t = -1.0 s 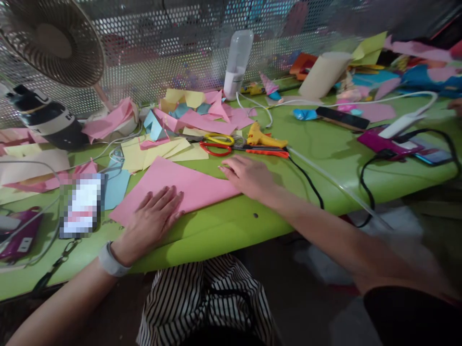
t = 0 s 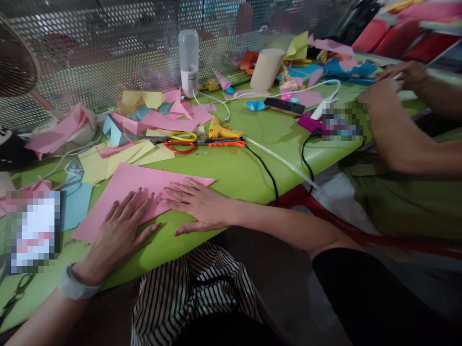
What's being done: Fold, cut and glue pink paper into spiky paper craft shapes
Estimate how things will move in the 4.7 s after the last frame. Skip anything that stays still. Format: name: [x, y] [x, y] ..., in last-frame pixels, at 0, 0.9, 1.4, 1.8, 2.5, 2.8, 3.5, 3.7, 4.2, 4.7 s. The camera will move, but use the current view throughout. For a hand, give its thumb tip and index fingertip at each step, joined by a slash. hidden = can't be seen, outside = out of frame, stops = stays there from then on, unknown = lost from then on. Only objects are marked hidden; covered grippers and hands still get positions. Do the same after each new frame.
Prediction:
pink paper sheet: [139, 189] [142, 192] [139, 187] [139, 186] [143, 189] [144, 192] [151, 196] [149, 195] [150, 195] [147, 193]
left hand: [157, 227]/[154, 194] [158, 227]/[155, 200] [157, 227]/[155, 197] [156, 227]/[154, 197] [156, 227]/[154, 197] [149, 219]/[145, 192] [135, 206]/[125, 219] [134, 207]/[125, 218] [132, 209]/[124, 219] [135, 206]/[125, 216]
right hand: [176, 236]/[161, 203] [177, 240]/[161, 204] [185, 231]/[169, 196] [188, 220]/[175, 186] [205, 178]/[200, 163] [207, 190]/[200, 173] [204, 185]/[206, 181] [205, 188]/[205, 181] [205, 186]/[206, 181] [207, 181]/[204, 180]

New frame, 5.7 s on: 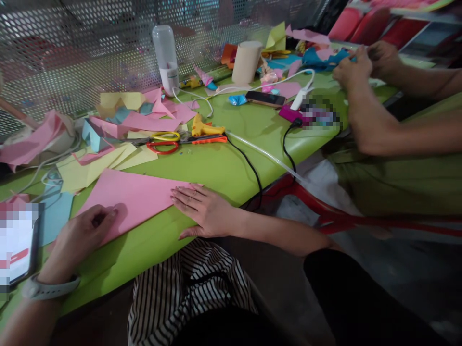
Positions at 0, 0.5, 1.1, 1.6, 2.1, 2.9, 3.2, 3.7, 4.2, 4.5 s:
pink paper sheet: [131, 197] [130, 198] [130, 203] [132, 204] [123, 207] [124, 215] [126, 212] [119, 215] [125, 215] [128, 211]
left hand: [118, 213]/[110, 221] [118, 214]/[110, 222] [116, 217]/[111, 227] [117, 219]/[111, 225] [134, 226]/[159, 210] [80, 271]/[117, 249] [79, 270]/[113, 249] [78, 272]/[112, 252] [53, 295]/[92, 264] [87, 257]/[80, 228]
right hand: [179, 241]/[168, 203] [179, 241]/[169, 203] [182, 241]/[168, 205] [184, 238]/[172, 203] [190, 232]/[182, 199] [201, 225]/[192, 191] [203, 215]/[202, 177] [169, 255]/[157, 211] [201, 226]/[193, 191] [182, 200]/[185, 188]

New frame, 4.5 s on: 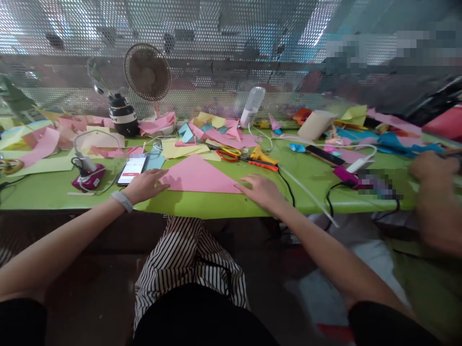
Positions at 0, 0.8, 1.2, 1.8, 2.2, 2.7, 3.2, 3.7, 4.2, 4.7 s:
pink paper sheet: [198, 175] [202, 173] [206, 144] [204, 182] [207, 185] [205, 185] [203, 172] [204, 171] [206, 170] [208, 168]
left hand: [169, 185]/[168, 171] [183, 186]/[175, 155] [172, 159]/[165, 143] [180, 179]/[187, 179] [175, 192]/[187, 185] [174, 194]/[189, 188] [179, 180]/[175, 183] [182, 172]/[186, 160] [202, 202]/[203, 180] [202, 202]/[204, 180]
right hand: [233, 186]/[235, 182] [213, 174]/[220, 171] [226, 151]/[227, 142] [223, 179]/[214, 171] [227, 190]/[214, 179] [223, 196]/[209, 184] [218, 177]/[219, 181] [216, 174]/[223, 178] [217, 177]/[219, 160] [203, 207]/[204, 182]

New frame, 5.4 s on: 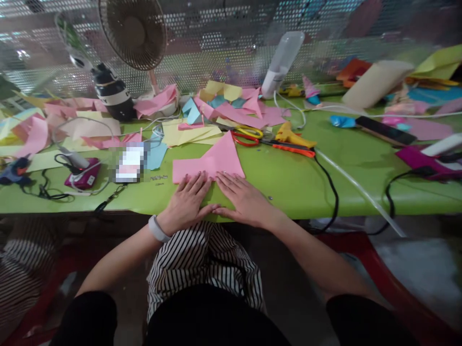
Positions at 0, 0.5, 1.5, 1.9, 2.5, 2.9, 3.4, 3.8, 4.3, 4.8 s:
pink paper sheet: [215, 162] [214, 162] [215, 158] [214, 163] [205, 163] [208, 162] [214, 161] [216, 160] [222, 156] [211, 163]
left hand: [218, 207]/[212, 179] [218, 207]/[210, 178] [217, 204]/[208, 173] [199, 206]/[190, 175] [199, 207]/[190, 176] [197, 205]/[189, 174] [196, 204]/[188, 173] [203, 173]/[191, 173] [222, 182]/[205, 181] [177, 187]/[158, 188]
right hand: [213, 213]/[213, 178] [213, 213]/[212, 178] [211, 212]/[208, 176] [230, 204]/[232, 172] [190, 184]/[206, 183] [208, 184]/[226, 176] [238, 171]/[259, 167] [225, 178]/[242, 175] stops

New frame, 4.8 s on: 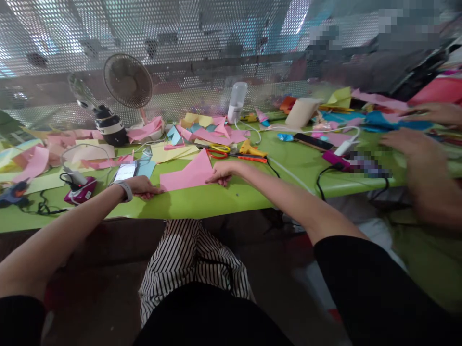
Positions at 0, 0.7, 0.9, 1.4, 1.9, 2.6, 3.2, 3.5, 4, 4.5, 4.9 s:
orange and black utility knife: [250, 158] [243, 152] [245, 155] [251, 158] [239, 156] [234, 171] [237, 176] [235, 175] [231, 177] [227, 179] [225, 181]
left hand: [166, 195]/[151, 197] [191, 182]/[191, 169] [192, 183]/[192, 169] [192, 181]/[194, 166] [193, 183]/[195, 170] [193, 182]/[197, 173] stops
right hand: [204, 187]/[217, 184] [247, 157]/[243, 154] [249, 163]/[246, 157] [257, 165]/[258, 160] [244, 162]/[241, 157] [233, 177]/[229, 169] [237, 179]/[233, 173] [233, 179]/[229, 174] [230, 181]/[226, 176] [228, 183]/[222, 176] [226, 185]/[221, 179]

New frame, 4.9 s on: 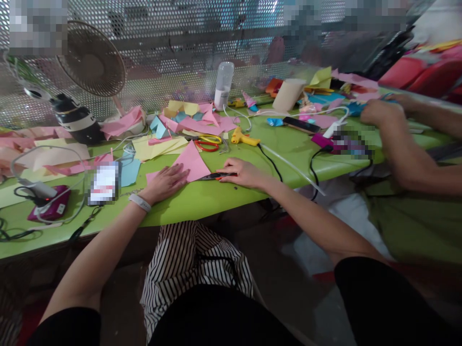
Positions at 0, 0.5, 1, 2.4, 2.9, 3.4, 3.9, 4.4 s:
orange and black utility knife: [220, 176] [217, 178] [217, 180] [202, 186] [197, 188] [187, 190] [184, 192] [219, 170]
right hand: [221, 180]/[215, 174] [214, 183]/[211, 179] [216, 185]/[212, 180] [199, 191]/[201, 186] [193, 193]/[197, 189] [186, 195]/[190, 191] [180, 197]/[184, 193] [215, 177]/[218, 173]

